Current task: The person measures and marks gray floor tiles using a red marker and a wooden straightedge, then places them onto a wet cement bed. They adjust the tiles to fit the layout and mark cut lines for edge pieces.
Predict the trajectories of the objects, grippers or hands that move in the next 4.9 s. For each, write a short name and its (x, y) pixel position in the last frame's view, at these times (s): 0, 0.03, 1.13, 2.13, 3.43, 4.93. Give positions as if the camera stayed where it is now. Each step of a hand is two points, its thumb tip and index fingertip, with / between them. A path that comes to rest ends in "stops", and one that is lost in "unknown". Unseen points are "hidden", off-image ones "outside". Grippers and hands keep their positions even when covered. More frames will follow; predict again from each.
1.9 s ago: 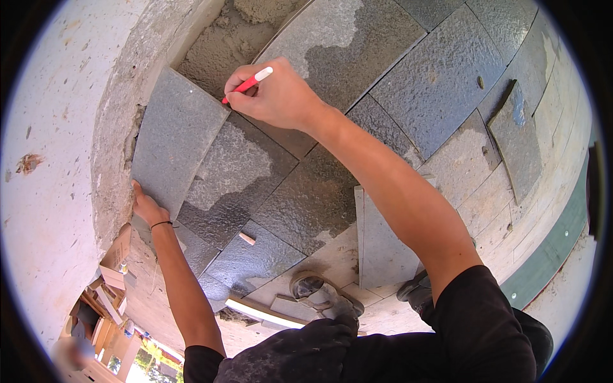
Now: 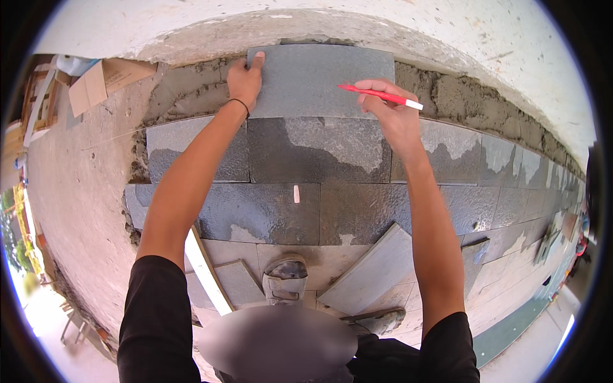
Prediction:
red marker with white end: (381, 96) (369, 93) (257, 94) (251, 93) (243, 92) (246, 94)
left hand: (262, 54)/(255, 72) (264, 54)/(256, 72) (282, 54)/(266, 71) (283, 54)/(269, 68) (281, 55)/(261, 70) (282, 55)/(262, 69)
right hand: (365, 98)/(359, 88) (353, 97)/(347, 88) (252, 103)/(249, 101) stops

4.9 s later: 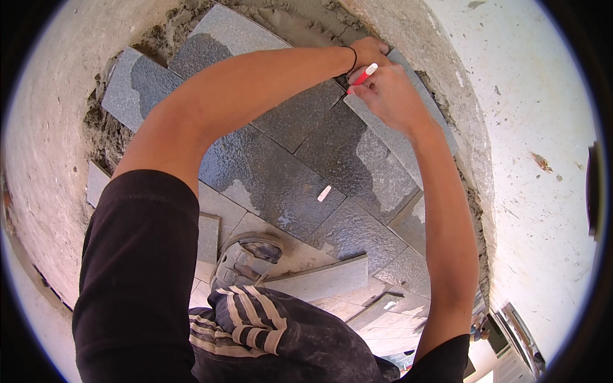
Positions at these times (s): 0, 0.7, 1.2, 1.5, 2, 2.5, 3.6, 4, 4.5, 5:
gray stone tile with a wet stain: (403, 119) (403, 117) (404, 117) (404, 116) (421, 131) (441, 237) (406, 351) (402, 345) stops
red marker with white end: (362, 79) (362, 77) (362, 76) (410, 81) (484, 231) (420, 275) (404, 358) (409, 361) (400, 362) (398, 358)
left hand: (400, 72)/(374, 61) (395, 72)/(373, 62) (399, 72)/(373, 63) (398, 70)/(380, 67) (431, 97)/(402, 83) (473, 227)/(463, 200) (418, 355)/(423, 340) (410, 347)/(416, 336) stops
right hand: (358, 89)/(359, 86) (358, 87)/(356, 84) (360, 86)/(358, 84) (396, 88)/(392, 83) (471, 216)/(487, 210) (397, 264)/(429, 262) (408, 357)/(418, 349) (413, 357)/(415, 354) (405, 355)/(405, 354) (406, 351)/(405, 350)

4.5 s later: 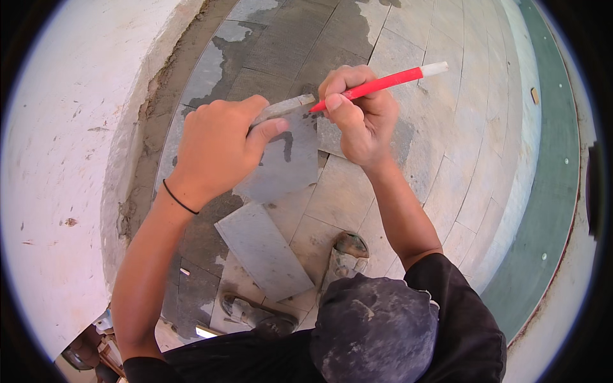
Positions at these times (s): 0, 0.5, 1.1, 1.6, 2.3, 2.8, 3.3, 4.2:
gray stone tile with a wet stain: (280, 153) (281, 153) (280, 152) (279, 151) (277, 151) (276, 148) (275, 146) (265, 132)
red marker with white end: (379, 84) (373, 94) (372, 92) (371, 92) (368, 93) (366, 95) (365, 92) (325, 98)
left hand: (286, 125)/(260, 124) (286, 120)/(255, 123) (282, 119)/(258, 118) (282, 119)/(259, 117) (285, 115)/(256, 121) (281, 113)/(254, 116) (282, 110)/(253, 114) (223, 96)/(197, 86)
right hand: (330, 94)/(330, 95) (324, 94)/(327, 93) (318, 92)/(324, 91) (320, 91)/(323, 89) (317, 92)/(322, 87) (313, 92)/(319, 92) (312, 90)/(318, 89) (296, 85)/(293, 84)

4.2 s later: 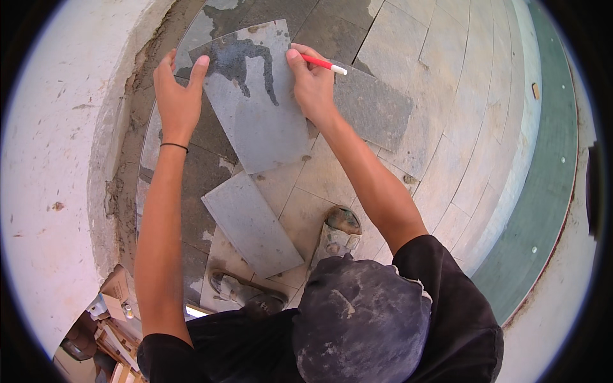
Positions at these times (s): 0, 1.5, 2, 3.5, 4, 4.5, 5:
gray stone tile with a wet stain: (255, 98) (198, 137) (206, 144) (229, 163) (228, 164) (235, 157) (222, 144)
red marker with white end: (321, 63) (304, 154) (359, 127) (309, 144) (309, 143) (330, 133) (337, 141)
left hand: (210, 60)/(183, 52) (179, 142)/(191, 132) (179, 147)/(196, 138) (209, 162)/(223, 159) (211, 162)/(224, 161) (214, 162)/(226, 160) (222, 159)/(231, 152)
right hand: (290, 49)/(286, 49) (281, 138)/(278, 113) (321, 100)/(308, 93) (274, 176)/(278, 178) (275, 174)/(279, 178) (303, 155)/(297, 156) (317, 129)/(308, 128)

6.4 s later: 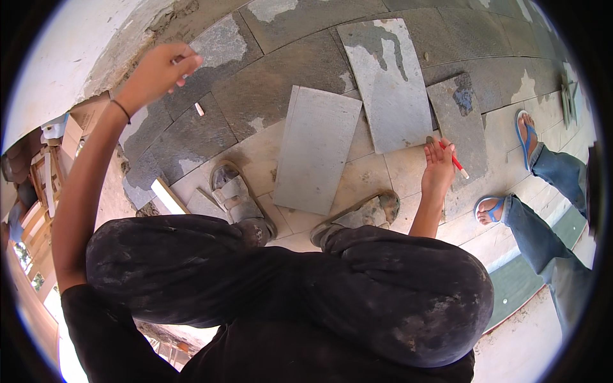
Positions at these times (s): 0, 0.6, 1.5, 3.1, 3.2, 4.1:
red marker with white end: (458, 165) (356, 143) (416, 107) (437, 177) (439, 178) (433, 182)
white-faced wooden straightedge: (171, 200) (163, 201) hidden (498, 37) (502, 37) (516, 58)
left hand: (199, 60)/(193, 67) (217, 197)/(209, 188) (279, 28)/(273, 9) outside outside outside
right hand: (452, 145)/(441, 139) (345, 134)/(342, 137) (401, 96)/(397, 95) (422, 163)/(420, 135) (423, 165)/(421, 136) (411, 162)/(442, 156)

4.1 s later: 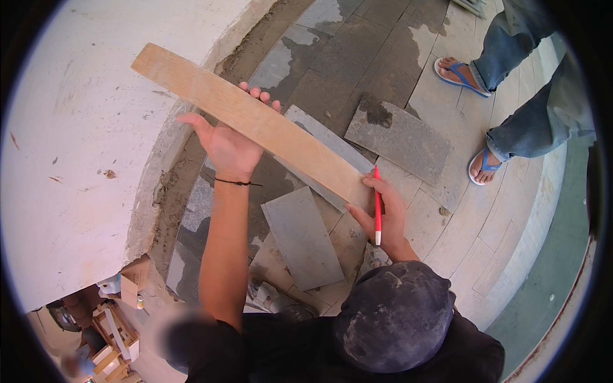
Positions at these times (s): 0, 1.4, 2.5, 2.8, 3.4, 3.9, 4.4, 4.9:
red marker with white end: (377, 205) (393, 207) stops
white-faced wooden straightedge: (261, 124) (326, 160) (320, 154) (320, 153) (320, 153) (326, 156) stops
left hand: (181, 115)/(245, 83) (294, 142)/(284, 150) (301, 137)/(276, 138) stops
right hand: (350, 204)/(367, 182) (381, 213)/(392, 192) stops

